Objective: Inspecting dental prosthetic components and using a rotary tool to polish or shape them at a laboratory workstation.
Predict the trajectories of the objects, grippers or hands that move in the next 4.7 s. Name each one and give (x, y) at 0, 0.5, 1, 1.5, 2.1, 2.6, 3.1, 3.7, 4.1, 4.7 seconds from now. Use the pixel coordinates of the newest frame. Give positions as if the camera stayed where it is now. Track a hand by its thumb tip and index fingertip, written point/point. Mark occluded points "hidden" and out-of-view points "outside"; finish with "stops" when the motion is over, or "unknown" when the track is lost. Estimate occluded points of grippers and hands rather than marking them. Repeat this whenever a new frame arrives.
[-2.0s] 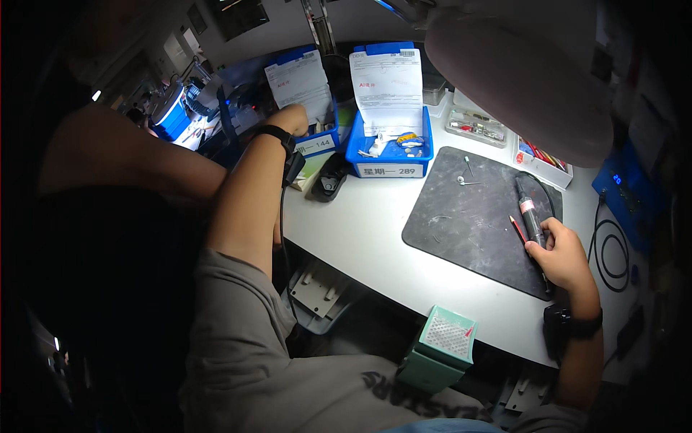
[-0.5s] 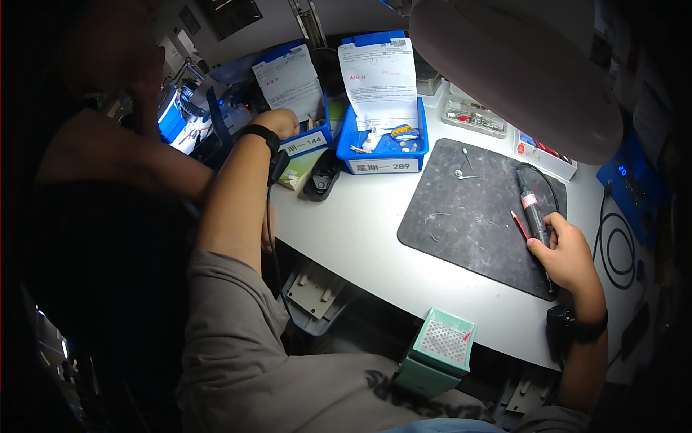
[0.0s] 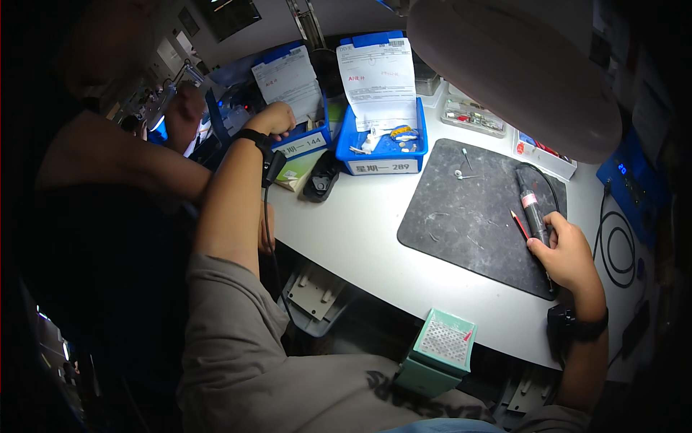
blue tray labeled 144 with paper form: (301, 123) (301, 123) (308, 121) (300, 120) (299, 208) (339, 259) (347, 273) (352, 274) stops
ivory dental die with pins: hidden hidden hidden hidden (313, 205) (351, 254) (358, 261) (366, 268) (371, 273) hidden
small dental crown: hidden hidden hidden hidden (307, 228) (339, 275) hidden hidden hidden hidden
left hand: (291, 130)/(293, 129) (298, 135)/(299, 129) (309, 143)/(301, 136) (301, 142)/(299, 136) (314, 252)/(324, 241) (349, 312)/(355, 301) (366, 328)/(371, 317) stops
right hand: (534, 245)/(546, 229) (534, 246)/(546, 231) (532, 246)/(544, 233) (531, 245)/(544, 231) (510, 254)/(520, 229) (388, 265)/(375, 253) (368, 288)/(363, 282) (373, 285)/(368, 279) (387, 265)/(384, 267) (389, 278)/(381, 265)

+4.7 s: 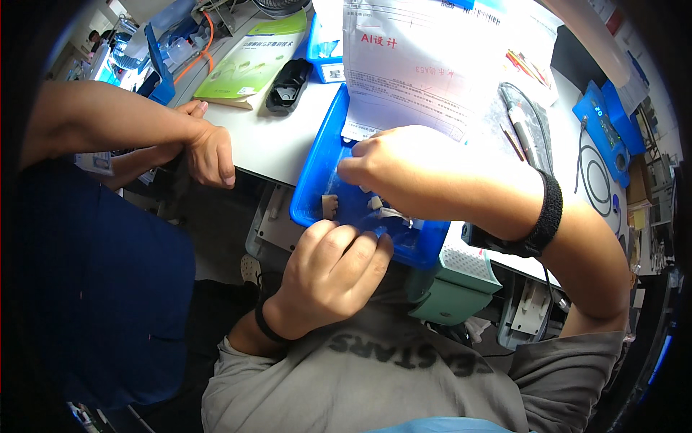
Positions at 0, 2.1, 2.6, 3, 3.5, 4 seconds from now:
blue tray labeled 144 with paper form: (357, 189) (251, 17) (274, 28) (270, 38) stops
left hand: (370, 255)/(378, 241) (247, 41)/(248, 29) (269, 47)/(266, 26) (496, 120)/(495, 99) (484, 123)/(493, 111) (494, 117)/(489, 105)
right hand: (383, 192)/(371, 178) (506, 179)/(505, 184) (507, 164)/(507, 164) (502, 101)/(496, 98) (510, 114)/(510, 109) (516, 120)/(518, 116)

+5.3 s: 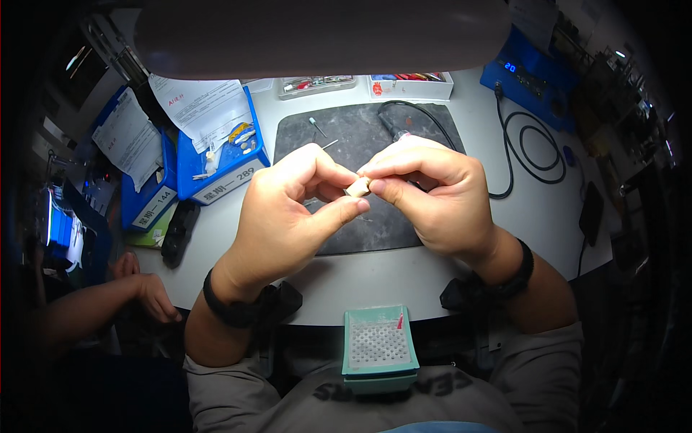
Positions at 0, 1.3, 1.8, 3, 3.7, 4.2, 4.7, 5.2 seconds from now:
ivory dental die with pins: (358, 188) (356, 187) (357, 187) (367, 189) (367, 195) stops
left hand: (361, 204)/(354, 185) (344, 193)/(348, 182) (349, 194)/(347, 181) (368, 207)/(364, 159) (354, 192)/(363, 173) (362, 202)/(365, 174) (361, 202)/(361, 169) (363, 202)/(366, 174)
right hand: (375, 185)/(369, 179) (367, 184)/(359, 176) (370, 184)/(361, 171) (384, 193)/(384, 182) (382, 197)/(379, 176) (378, 199)/(387, 177) (381, 200)/(385, 180) (378, 205)/(387, 182)

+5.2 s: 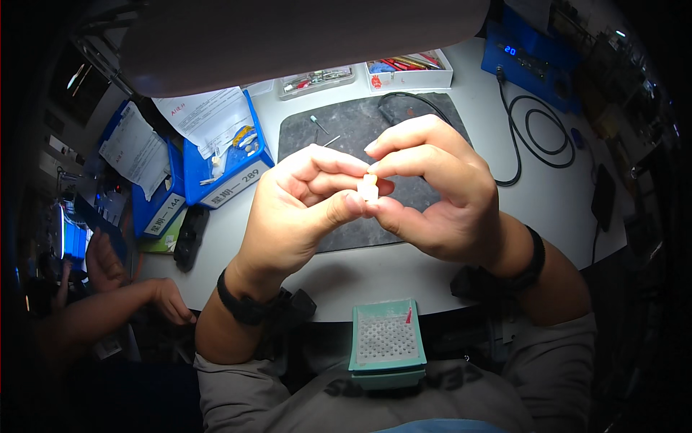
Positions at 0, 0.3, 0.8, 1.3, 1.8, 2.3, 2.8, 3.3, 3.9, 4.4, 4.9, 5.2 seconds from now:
left hand: (361, 198)/(364, 169) (355, 196)/(364, 181) (354, 198)/(364, 186) (355, 193)/(365, 177) (361, 191)/(362, 175) (362, 198)/(346, 164) (367, 209)/(351, 172) (373, 221)/(345, 182) (372, 222)/(351, 191) (378, 222)/(357, 194) (375, 224)/(356, 191) (374, 216)/(361, 171)

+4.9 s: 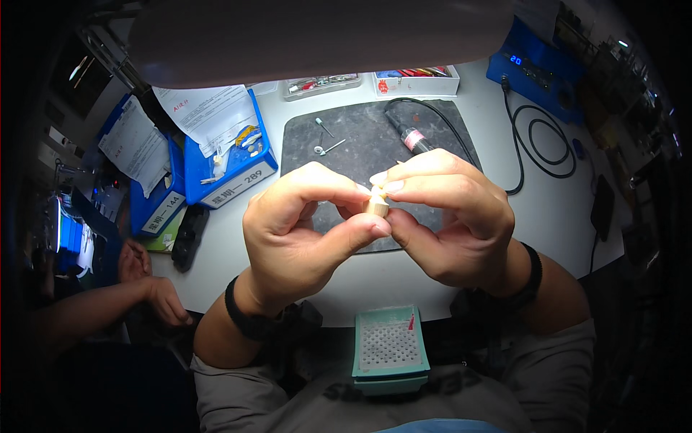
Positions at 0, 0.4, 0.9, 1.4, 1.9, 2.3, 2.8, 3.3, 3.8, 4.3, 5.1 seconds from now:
ivory dental die with pins: (376, 207) (377, 202) (375, 204) (375, 204) (375, 203) (374, 203) (374, 201) (377, 184) (374, 185) (386, 177) (382, 208)
small dental crown: (377, 192) (379, 187) (376, 190) (375, 190) (375, 190) (374, 189) (373, 188) (372, 170) (365, 172) (352, 163) (385, 164)
left hand: (385, 230)/(367, 196) (384, 222)/(373, 177) (381, 227)/(369, 183) (380, 227)/(368, 184) (379, 226)/(364, 185) (378, 226)/(363, 184) (378, 225)/(362, 182) (363, 191)/(363, 166) (358, 178)/(365, 160) (347, 164)/(355, 159) (384, 164)/(392, 172)
right hand: (392, 207)/(389, 192) (393, 205)/(394, 186) (390, 207)/(393, 197) (390, 208)/(392, 199) (391, 207)/(393, 196) (390, 206)/(391, 196) (390, 201)/(390, 193) (394, 197)/(391, 180) (389, 200)/(393, 187) (393, 184)/(398, 175) (400, 168)/(395, 160)

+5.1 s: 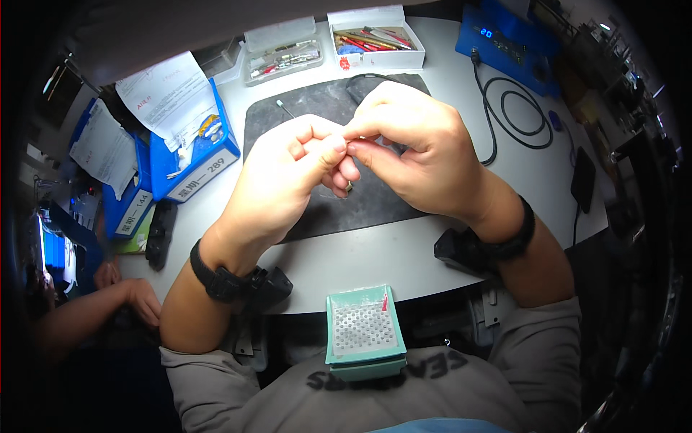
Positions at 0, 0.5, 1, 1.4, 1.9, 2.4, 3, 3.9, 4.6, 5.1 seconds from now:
rotary handpiece: hidden hidden (395, 132) (405, 107) (419, 152) (388, 142) (438, 79) (432, 84) (424, 95) (427, 97)
small dental crown: (344, 139) (340, 149) hidden hidden hidden hidden (308, 175) (308, 175) hidden hidden
metal bur with gray grinding head: hidden hidden (454, 194) (472, 169) hidden hidden hidden (315, 108) stops
metal bur with pale disc head: (284, 123) (284, 123) (284, 123) (284, 123) (284, 123) (284, 123) (294, 124) (301, 126) (345, 147) (351, 149)
left hand: (341, 138)/(351, 146) (341, 156)/(351, 154) (307, 175)/(300, 175) (308, 175)/(298, 175) (396, 233)/(375, 244) (350, 177)/(327, 158) (305, 91)/(315, 87) (291, 127)/(283, 123) (336, 162)/(352, 140) (338, 162)/(352, 143)
right hand: (359, 141)/(351, 133) (354, 150)/(352, 147) (409, 158)/(415, 127) (406, 124)/(403, 112) (394, 156)/(392, 160) (384, 95)/(370, 127) (455, 32)/(441, 59) (437, 42)/(426, 68) (449, 42)/(431, 74) (447, 41)/(431, 74)

